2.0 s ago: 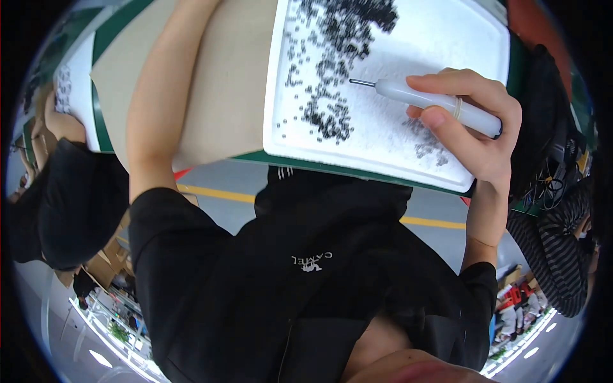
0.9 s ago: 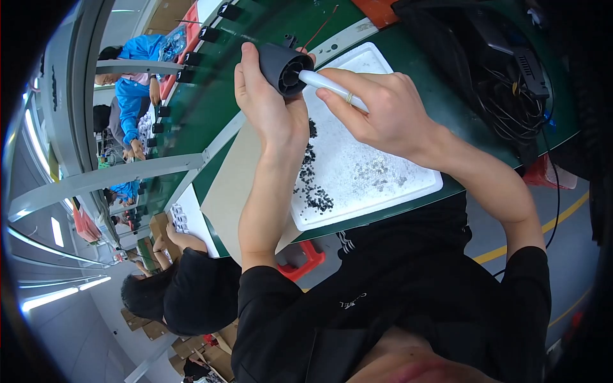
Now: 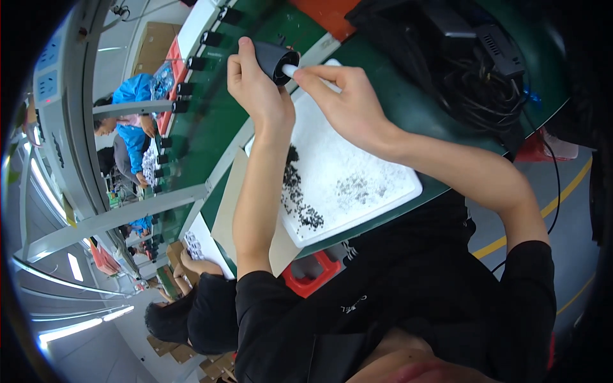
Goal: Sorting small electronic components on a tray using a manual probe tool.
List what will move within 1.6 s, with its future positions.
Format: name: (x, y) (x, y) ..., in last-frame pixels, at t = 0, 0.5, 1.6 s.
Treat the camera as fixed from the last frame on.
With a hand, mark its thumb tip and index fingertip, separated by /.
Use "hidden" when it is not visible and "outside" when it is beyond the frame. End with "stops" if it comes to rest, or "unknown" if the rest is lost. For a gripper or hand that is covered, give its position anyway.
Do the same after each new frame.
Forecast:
white pen-shaped probe tool: (308, 77) (298, 116) (292, 141)
dark gray cylindrical housing with wires: (275, 62) outside hidden
left hand: (239, 41)/(257, 56) outside (236, 10)/outside
right hand: (297, 85)/(295, 78) (284, 124)/(281, 108) (297, 151)/(296, 135)

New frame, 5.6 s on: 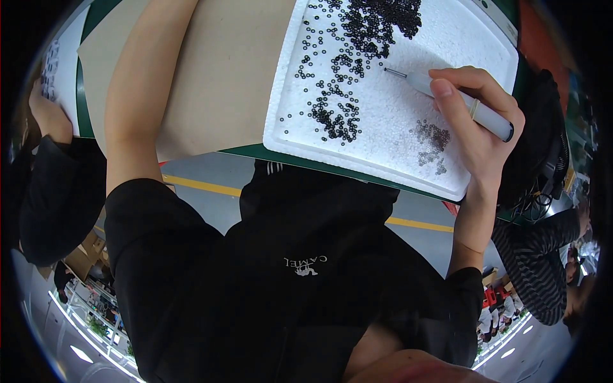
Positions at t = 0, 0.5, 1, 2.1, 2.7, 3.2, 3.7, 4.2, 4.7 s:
white pen-shaped probe tool: (454, 100) (469, 118) (476, 105) (531, 86) (544, 103) (500, 49) (508, 58) (486, 67) (516, 54)
right hand: (427, 89)/(432, 76) (450, 96)/(453, 101) (455, 90)/(454, 90) (532, 89)/(532, 61) (558, 102)/(545, 66) (516, 50)/(483, 26) (518, 64)/(492, 36) (484, 72)/(491, 52) (493, 65)/(526, 48)

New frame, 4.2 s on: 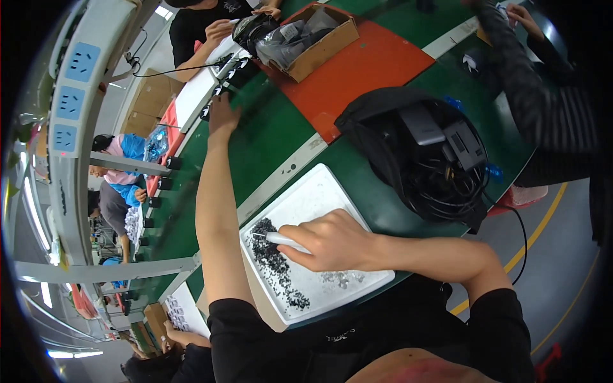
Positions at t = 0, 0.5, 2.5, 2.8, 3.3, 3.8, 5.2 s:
white pen-shaped probe tool: (287, 242) (286, 211) (334, 234) (334, 233) (315, 252) (306, 258) (293, 231)
dark gray cylindrical housing with wires: (208, 113) (213, 107) hidden hidden hidden hidden (257, 221)
left hand: (239, 105)/(228, 93) (221, 105)/(215, 106) unknown
right hand: (287, 247)/(284, 232) (292, 232)/(276, 212) (315, 236)/(335, 234) (315, 233)/(327, 235) (309, 257)/(304, 252) (302, 269)/(294, 260) (292, 237)/(289, 224)

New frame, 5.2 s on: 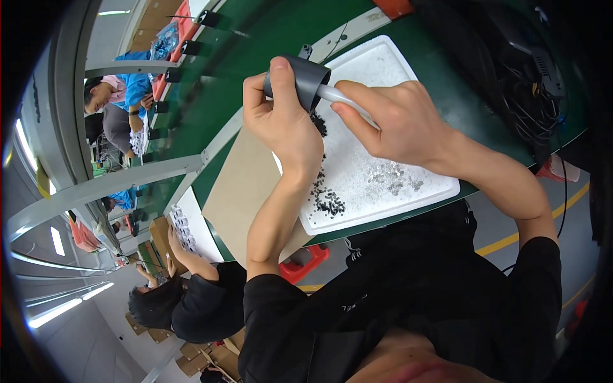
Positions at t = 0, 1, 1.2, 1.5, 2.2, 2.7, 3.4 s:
white pen-shaped probe tool: (347, 102) (336, 115) (327, 136) (323, 140) (369, 102) (405, 73) (400, 126)
dark gray cylindrical housing with wires: hidden hidden hidden hidden (251, 6) (232, 96) hidden
right hand: (345, 110)/(341, 93) (336, 126)/(350, 116) (334, 144)/(353, 132) (336, 150)/(351, 139) (351, 125)/(330, 104) (373, 64)/(392, 89) (374, 142)/(396, 137)

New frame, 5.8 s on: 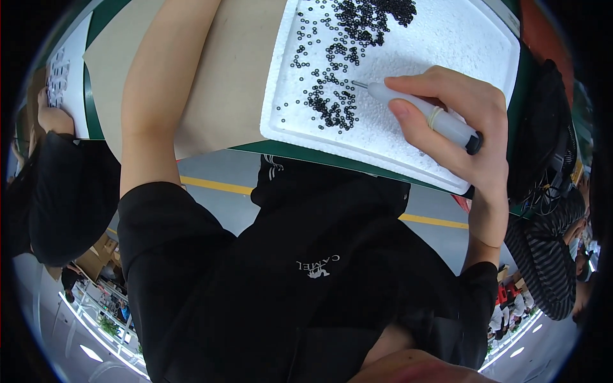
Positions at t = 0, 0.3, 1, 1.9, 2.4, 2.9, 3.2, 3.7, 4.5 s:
white pen-shaped probe tool: (424, 113) (429, 84) (479, 13) (451, 1) (438, 2) (481, 31) (492, 32) (544, 49) (572, 96)
right hand: (401, 114)/(392, 88) (408, 90)/(396, 71) (467, 17)/outside (443, 18)/(465, 7) (427, 20)/(458, 5) (466, 18)/outside (485, 24)/(473, 4) (525, 40)/(499, 15) unknown

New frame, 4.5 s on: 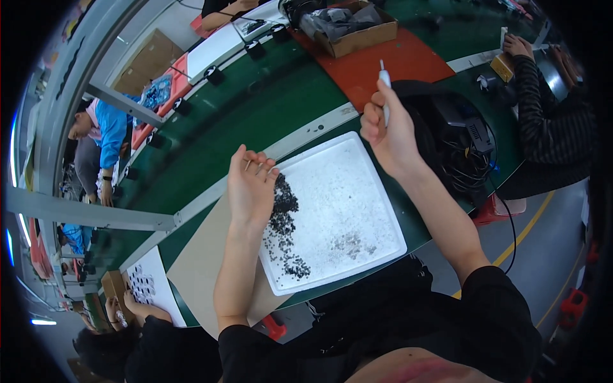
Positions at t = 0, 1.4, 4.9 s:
white pen-shaped probe tool: (386, 94) (337, 157) (330, 207)
left hand: (241, 142)/(254, 154) (211, 153)/(206, 154) unknown
right hand: (384, 82)/(381, 103) (319, 155)/(322, 163) (322, 217)/(323, 215)

